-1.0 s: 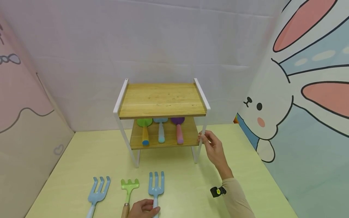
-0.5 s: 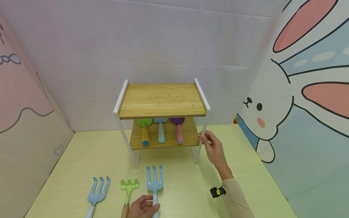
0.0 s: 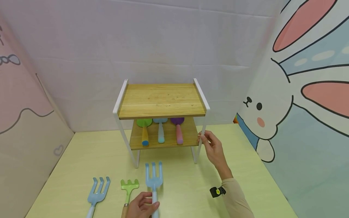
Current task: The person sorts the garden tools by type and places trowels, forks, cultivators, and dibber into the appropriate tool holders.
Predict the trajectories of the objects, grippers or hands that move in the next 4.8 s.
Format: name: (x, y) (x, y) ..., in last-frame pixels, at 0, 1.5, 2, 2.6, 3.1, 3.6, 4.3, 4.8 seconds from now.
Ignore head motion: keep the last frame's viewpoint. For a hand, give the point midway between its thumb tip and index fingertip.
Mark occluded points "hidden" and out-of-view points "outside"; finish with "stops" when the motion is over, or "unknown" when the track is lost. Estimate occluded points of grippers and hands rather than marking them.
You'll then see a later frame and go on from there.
light blue garden fork: (154, 191) (153, 181) (152, 174) (149, 162) (151, 150) (152, 139) (155, 122) (158, 116)
left hand: (155, 199) (155, 187) (154, 180) (152, 169) (153, 158) (154, 148) (156, 130) (159, 124)

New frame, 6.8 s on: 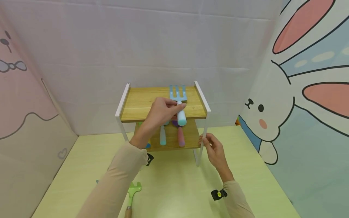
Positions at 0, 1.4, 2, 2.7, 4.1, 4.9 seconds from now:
light blue garden fork: (179, 103) (189, 97) stops
left hand: (181, 106) (192, 103) (194, 101) (191, 100) (172, 125) (157, 144)

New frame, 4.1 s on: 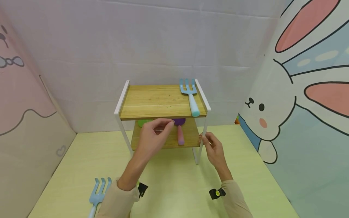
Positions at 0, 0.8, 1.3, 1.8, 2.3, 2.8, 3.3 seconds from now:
left hand: (172, 124) (157, 143) (151, 154) (146, 164) (140, 175) (131, 184) (128, 193)

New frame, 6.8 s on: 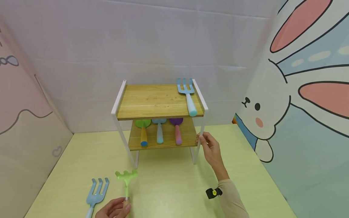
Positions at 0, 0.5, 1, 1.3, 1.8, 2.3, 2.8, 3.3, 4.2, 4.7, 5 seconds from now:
green hand rake with wooden handle: (127, 193) (131, 190) (136, 185) (140, 181) (146, 170) (150, 158) (155, 145) (158, 131) (161, 113) (160, 104) (158, 101)
left hand: (127, 201) (130, 195) (137, 188) (141, 184) (148, 173) (152, 160) (155, 149) (158, 135) (160, 117) (160, 109) (160, 104)

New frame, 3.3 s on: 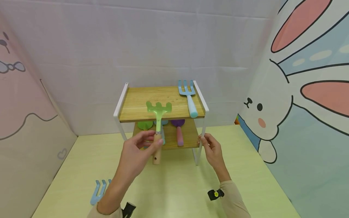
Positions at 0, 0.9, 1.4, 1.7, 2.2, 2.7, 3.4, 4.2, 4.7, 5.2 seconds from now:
green hand rake with wooden handle: (158, 133) (161, 114) (160, 106) (159, 103) (162, 99) (166, 100) (168, 99) stops
left hand: (159, 137) (161, 119) (161, 110) (161, 106) (165, 103) (169, 104) (168, 102) (168, 103) (166, 99) (166, 100)

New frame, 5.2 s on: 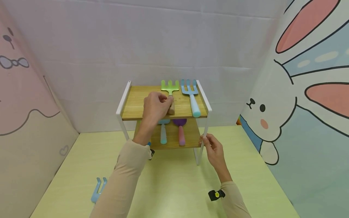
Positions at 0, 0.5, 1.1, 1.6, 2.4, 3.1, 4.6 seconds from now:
left hand: (169, 99) (166, 100) (161, 107) (158, 117) (150, 142) (143, 159) (109, 189)

